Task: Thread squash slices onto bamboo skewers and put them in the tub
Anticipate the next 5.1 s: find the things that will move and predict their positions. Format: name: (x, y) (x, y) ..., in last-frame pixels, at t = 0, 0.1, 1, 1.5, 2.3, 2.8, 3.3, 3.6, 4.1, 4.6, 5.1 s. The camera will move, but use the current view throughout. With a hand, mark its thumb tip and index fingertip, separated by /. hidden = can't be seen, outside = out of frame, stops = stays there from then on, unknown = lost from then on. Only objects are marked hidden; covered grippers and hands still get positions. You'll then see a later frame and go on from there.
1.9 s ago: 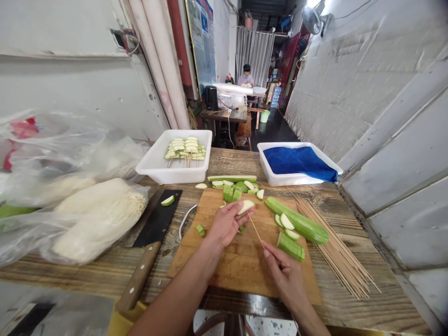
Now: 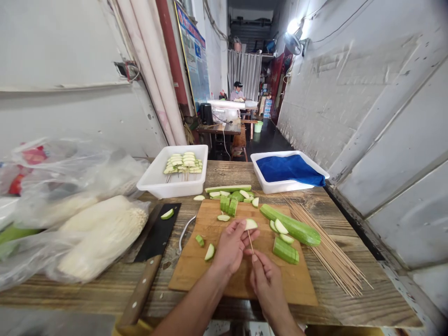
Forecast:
bamboo skewer: (252, 248) (253, 248) (256, 252) (261, 281) (267, 262) (314, 264) (282, 256) (259, 260) (258, 259) (261, 261) (262, 262)
half-moon squash slice: (251, 224) (251, 225) (257, 231) (256, 231) (267, 250) (314, 254) (287, 270) (265, 273) (265, 272) (268, 275) (270, 276)
half-moon squash slice: (273, 226) (273, 226) (273, 226) (273, 226) (273, 226) (272, 226) (254, 214) (242, 219) stops
left hand: (247, 221)/(247, 222) (247, 221)/(247, 222) (253, 226)/(252, 227) (252, 227)/(253, 227) (263, 242)/(264, 241) (285, 230)/(276, 225) (263, 218)/(262, 204) (241, 218)/(244, 213) (239, 216)/(242, 213) (243, 217)/(244, 214) (242, 217)/(246, 215)
right hand: (251, 253)/(243, 253) (252, 252)/(243, 252) (255, 253)/(246, 255) (255, 249)/(249, 258) (270, 270)/(256, 272) (317, 276)/(304, 267) (296, 299)/(283, 294) (276, 300)/(264, 297) (273, 298)/(262, 295) (277, 300)/(264, 298) (278, 302)/(265, 300)

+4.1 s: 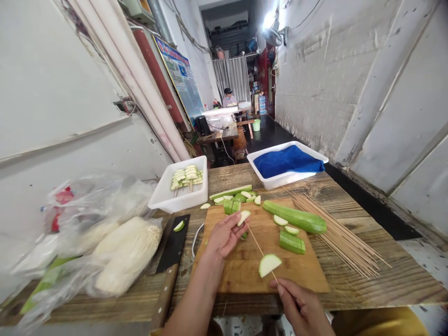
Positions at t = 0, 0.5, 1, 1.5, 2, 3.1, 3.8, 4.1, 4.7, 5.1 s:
bamboo skewer: (262, 253) (264, 255) (266, 255) (266, 256) (267, 255) (261, 260) (261, 261) (263, 257) (270, 263) (272, 262)
half-moon squash slice: (270, 265) (271, 267) (274, 267) (274, 269) (275, 266) (269, 272) (267, 273) (268, 266) (269, 256) (270, 254)
half-moon squash slice: (244, 217) (245, 219) (245, 219) (247, 220) (252, 224) (253, 227) (255, 230) (259, 234) (266, 239) (264, 238)
left hand: (240, 216)/(242, 212) (242, 216)/(244, 213) (242, 216)/(245, 214) (245, 217)/(247, 215) (250, 221)/(251, 218) (250, 220)/(254, 222) (253, 224)/(256, 226) (256, 227)/(259, 228) (265, 232)/(269, 234) (262, 229)/(268, 229)
right hand: (278, 288)/(270, 287) (281, 289)/(271, 289) (283, 291)/(273, 291) (284, 291)/(273, 293) (283, 286)/(274, 289) (271, 288)/(265, 298) (270, 287)/(260, 298) (268, 281)/(261, 289) (271, 269)/(262, 269) (273, 268)/(263, 266)

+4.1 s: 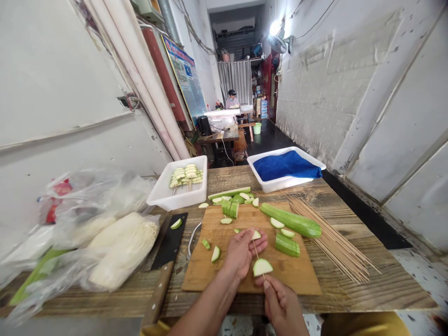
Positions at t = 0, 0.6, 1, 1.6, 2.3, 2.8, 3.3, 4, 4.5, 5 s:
bamboo skewer: (258, 258) (265, 264) (266, 263) (268, 262) (291, 241) (298, 240) (305, 241) (301, 240) stops
half-moon squash slice: (262, 267) (264, 256) (266, 255) (267, 252) (293, 246) (301, 246) (307, 246) (303, 245) stops
half-moon squash slice: (255, 235) (262, 240) (260, 239) (265, 241) (288, 234) (297, 234) (303, 234) (298, 234) stops
small squash slice: (255, 203) (255, 203) (255, 203) (255, 203) (258, 201) (258, 208) (252, 213) (243, 221) stops
left hand: (253, 228)/(256, 230) (262, 233)/(265, 235) (259, 231)/(265, 230) (263, 233)/(267, 235) (259, 204)/(256, 202) (256, 211)/(257, 203) unknown
right hand: (263, 281)/(255, 289) (266, 269)/(256, 269) (268, 269)/(258, 266) (270, 268)/(261, 264) (297, 261)/(287, 258) (303, 260)/(293, 257) (307, 260)/(300, 257) (303, 261)/(296, 257) stops

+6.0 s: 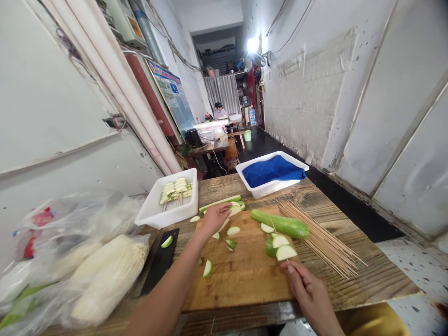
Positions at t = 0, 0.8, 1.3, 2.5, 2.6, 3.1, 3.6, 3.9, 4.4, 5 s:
bamboo skewer: (282, 246) (242, 267) (243, 267) (243, 265) (243, 265) (245, 264) (243, 263) (243, 262) (246, 258) (247, 255)
half-moon squash slice: (286, 253) (250, 281) (251, 280) (251, 278) (250, 277) (252, 275) (250, 274) (249, 273) (249, 264) (250, 262)
half-moon squash slice: (280, 242) (243, 269) (244, 268) (244, 266) (243, 266) (245, 263) (243, 263) (243, 261) (244, 253) (244, 252)
half-moon squash slice: (234, 210) (226, 230) (227, 231) (230, 232) (230, 232) (234, 233) (234, 235) (234, 236) (239, 239) (239, 237)
left hand: (232, 212)/(234, 205) (221, 227)/(224, 224) (224, 227)/(226, 224) (227, 228)/(229, 226) (227, 228)/(229, 226) (229, 229)/(230, 227) (230, 230)/(232, 229) (229, 231)/(232, 230) (237, 233)/(239, 231) (236, 226)/(242, 228)
right hand: (288, 269)/(282, 266) (255, 301)/(249, 300) (257, 301)/(249, 298) (255, 295)/(248, 294) (254, 295)/(247, 293) (256, 296)/(248, 290) (254, 292)/(246, 287) (253, 293)/(246, 285) (253, 281)/(247, 276) (255, 279)/(246, 275)

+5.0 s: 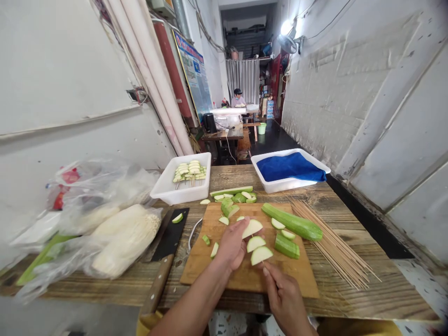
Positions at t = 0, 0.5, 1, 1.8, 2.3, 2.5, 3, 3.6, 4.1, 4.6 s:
bamboo skewer: (258, 247) (275, 242) (285, 241) (261, 249) (260, 250) (261, 250) (260, 250) (261, 250) (261, 247) (260, 247)
half-moon squash slice: (261, 255) (277, 248) (287, 247) (269, 264) (268, 264) (268, 264) (269, 265) (268, 266) (267, 262) (266, 261)
half-moon squash slice: (255, 244) (273, 236) (283, 236) (263, 251) (261, 253) (262, 252) (262, 253) (262, 253) (261, 249) (260, 248)
half-moon squash slice: (252, 228) (271, 224) (281, 224) (259, 238) (257, 240) (258, 239) (257, 241) (257, 241) (258, 236) (257, 236)
small squash slice: (241, 218) (241, 218) (241, 218) (245, 216) (247, 218) (247, 218) (247, 218) (249, 221) (251, 216) (253, 218)
left hand: (251, 217)/(256, 220) (235, 218)/(236, 211) (246, 224)/(246, 221) (243, 214)/(245, 213) (244, 216)/(247, 214) (245, 216)/(247, 214) (245, 216)/(248, 215) (249, 219)/(252, 219) (248, 214)/(250, 213) (252, 216)/(253, 215)
right hand: (265, 272)/(255, 265) (280, 265)/(271, 258) (290, 264)/(282, 258) (274, 284)/(266, 274) (273, 285)/(263, 275) (274, 284)/(265, 275) (274, 285)/(265, 277) (274, 282)/(263, 278) (272, 281)/(262, 272) (270, 281)/(261, 271)

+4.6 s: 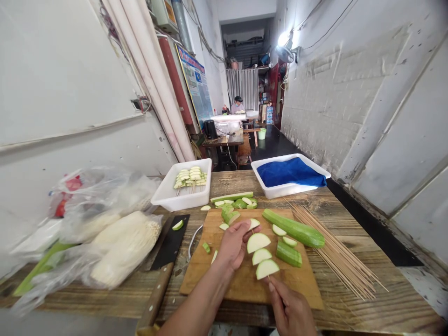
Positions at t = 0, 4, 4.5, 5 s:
bamboo skewer: hidden (331, 234) (339, 277) (331, 283)
left hand: (252, 222)/(253, 221) (216, 238)/(218, 228) (235, 219)/(236, 209) (268, 231)/(273, 227)
right hand: (272, 290)/(262, 279) (336, 258)/(334, 257) (339, 291)/(329, 270) (338, 301)/(327, 286)

